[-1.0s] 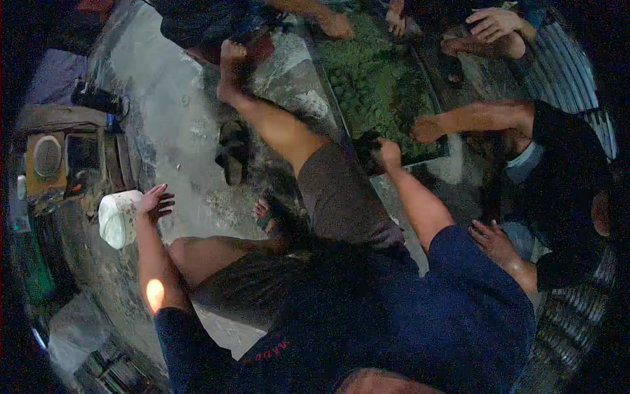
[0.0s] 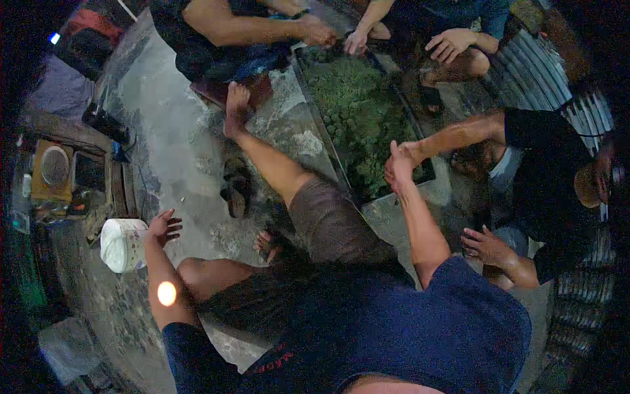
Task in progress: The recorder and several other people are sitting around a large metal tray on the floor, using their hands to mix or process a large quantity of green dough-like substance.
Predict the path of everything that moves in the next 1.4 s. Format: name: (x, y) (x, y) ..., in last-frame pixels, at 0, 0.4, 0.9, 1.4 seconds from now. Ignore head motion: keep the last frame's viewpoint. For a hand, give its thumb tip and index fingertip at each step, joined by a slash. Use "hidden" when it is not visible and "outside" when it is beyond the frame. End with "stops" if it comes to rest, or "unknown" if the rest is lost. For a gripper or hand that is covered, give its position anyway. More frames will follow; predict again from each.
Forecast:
small green dough ball: (392, 172) (394, 163) (388, 168) (376, 176)
right hand: (386, 146)/(390, 161) (394, 149)/(388, 150) (392, 141)/(387, 157) (375, 168)/(376, 158)

